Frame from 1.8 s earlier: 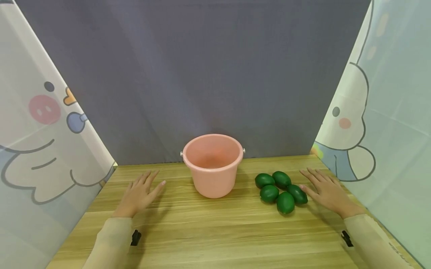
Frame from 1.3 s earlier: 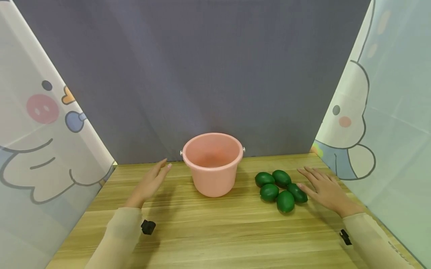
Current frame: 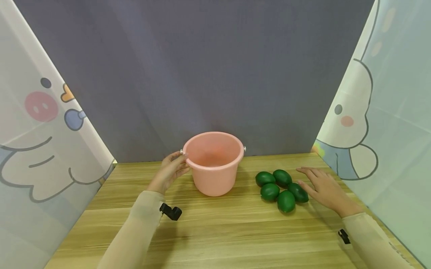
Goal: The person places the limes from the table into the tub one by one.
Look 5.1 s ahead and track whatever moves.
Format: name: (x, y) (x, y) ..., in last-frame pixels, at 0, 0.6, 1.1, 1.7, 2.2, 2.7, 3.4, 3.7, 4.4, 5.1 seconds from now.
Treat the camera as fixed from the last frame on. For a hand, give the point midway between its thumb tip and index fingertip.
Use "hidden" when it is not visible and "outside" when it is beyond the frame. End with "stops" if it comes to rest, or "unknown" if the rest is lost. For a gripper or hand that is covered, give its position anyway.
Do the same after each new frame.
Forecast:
green lime: (298, 193) (298, 193) (298, 193) (298, 192) (298, 192) (299, 190) (299, 182) (299, 179) (295, 168) (286, 159)
right hand: (301, 179) (298, 186) (297, 195) (295, 196) (295, 197) (297, 194) (297, 185) (297, 181) (291, 170) (283, 161)

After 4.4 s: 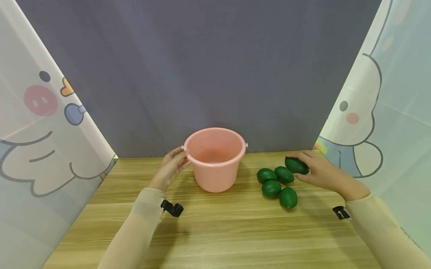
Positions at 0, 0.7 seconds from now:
green lime: (297, 166) (288, 157)
right hand: (294, 168) (285, 159)

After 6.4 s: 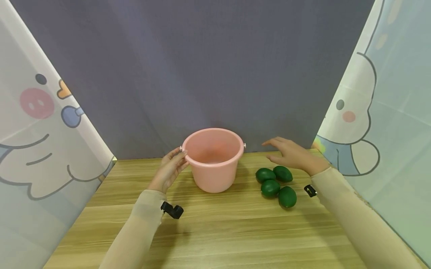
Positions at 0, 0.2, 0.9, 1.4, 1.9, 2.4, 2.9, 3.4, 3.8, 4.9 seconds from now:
green lime: (283, 174) (283, 174) (283, 174) (283, 174) (282, 174) (282, 173) (282, 172) (284, 170) (284, 167) (281, 154)
right hand: (267, 152) (272, 154) (284, 167) (281, 172) (280, 175) (280, 174) (280, 174) (283, 171) (284, 168) (279, 155)

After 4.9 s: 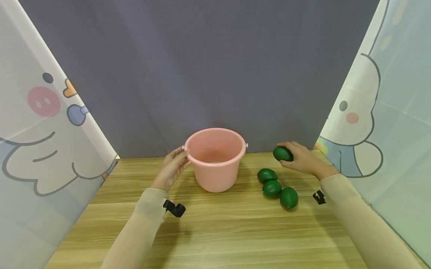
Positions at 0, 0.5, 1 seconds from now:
green lime: (283, 154) (279, 148) (268, 142)
right hand: (281, 155) (277, 148) (266, 142)

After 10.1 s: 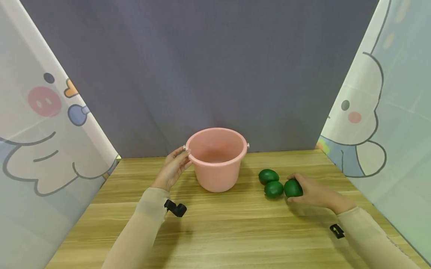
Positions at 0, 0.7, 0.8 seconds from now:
green lime: (293, 189) (294, 177) (293, 176)
right hand: (290, 192) (291, 179) (291, 178)

